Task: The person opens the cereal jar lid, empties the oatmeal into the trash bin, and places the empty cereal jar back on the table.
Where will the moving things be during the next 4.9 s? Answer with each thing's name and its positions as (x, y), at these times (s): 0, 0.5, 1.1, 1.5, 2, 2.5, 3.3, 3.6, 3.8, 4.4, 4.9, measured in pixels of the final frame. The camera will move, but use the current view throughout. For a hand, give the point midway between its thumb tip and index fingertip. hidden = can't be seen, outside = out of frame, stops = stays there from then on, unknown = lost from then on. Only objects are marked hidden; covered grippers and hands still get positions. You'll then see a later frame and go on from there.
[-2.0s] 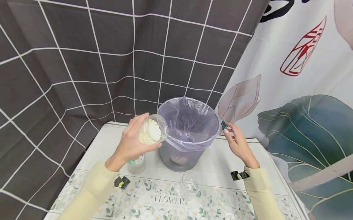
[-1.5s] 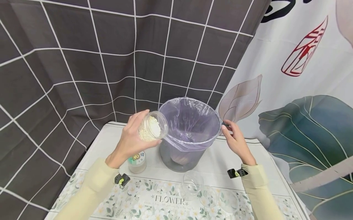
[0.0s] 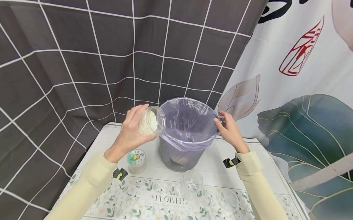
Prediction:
clear open plastic cereal jar: (152, 121) (152, 120) (152, 122) (153, 121) (155, 120) (158, 119) (159, 118) (160, 118) (161, 118) (164, 118) (167, 117)
left hand: (154, 121) (155, 120) (155, 121) (156, 121) (157, 119) (161, 118) (162, 116) (164, 117) stops

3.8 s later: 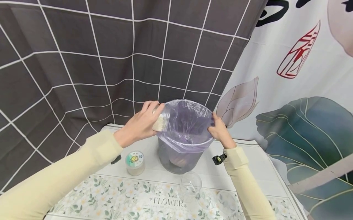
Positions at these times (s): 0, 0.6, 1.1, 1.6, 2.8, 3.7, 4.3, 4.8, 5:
clear open plastic cereal jar: (160, 119) (163, 119) (165, 119) (168, 118) (171, 118) (172, 119) (173, 119) stops
left hand: (163, 118) (163, 119) (165, 119) (164, 114) (170, 114) (170, 119) (173, 118) (178, 117) (182, 117)

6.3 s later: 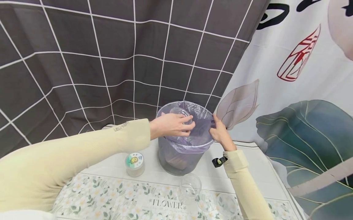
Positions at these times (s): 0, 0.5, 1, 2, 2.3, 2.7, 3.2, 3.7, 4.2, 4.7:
clear open plastic cereal jar: (179, 120) (180, 120) (181, 121) (183, 121) (182, 118) (180, 118) (178, 120) (174, 121) (172, 122) (168, 127)
left hand: (181, 124) (178, 125) (178, 126) (181, 125) (185, 123) (189, 124) (181, 123) (176, 121) (169, 120) (167, 126)

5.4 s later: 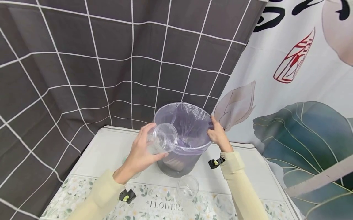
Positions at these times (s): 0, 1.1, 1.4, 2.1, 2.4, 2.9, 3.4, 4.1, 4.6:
clear open plastic cereal jar: (163, 139) (165, 147) (167, 149) (172, 155) (171, 157) (171, 162) (170, 166) (169, 175) (167, 179)
left hand: (163, 139) (168, 149) (169, 151) (175, 157) (174, 158) (174, 163) (174, 168) (172, 178) (170, 180)

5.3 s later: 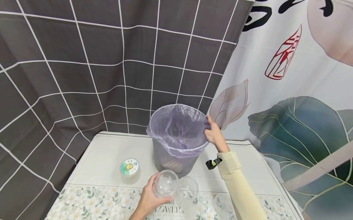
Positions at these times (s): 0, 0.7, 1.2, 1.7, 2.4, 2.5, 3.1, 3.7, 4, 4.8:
clear open plastic cereal jar: (165, 185) (165, 186) (164, 188) (166, 191) stops
left hand: (168, 187) (166, 187) (165, 190) (166, 192) (167, 195) (167, 195) (167, 195) (166, 197) (166, 196) (151, 194)

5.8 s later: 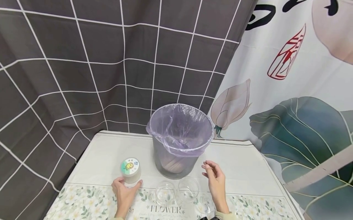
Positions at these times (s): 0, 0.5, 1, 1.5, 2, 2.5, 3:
jar with green and white cartoon lid: (131, 170) (130, 170) (130, 170) (141, 173) (157, 178) (166, 181) (172, 182)
left hand: (133, 181) (131, 173) (130, 171) (143, 174) (158, 179) (166, 182) (171, 183)
right hand: (209, 164) (203, 170) (201, 172) (202, 173) (196, 173) (188, 173) (183, 174)

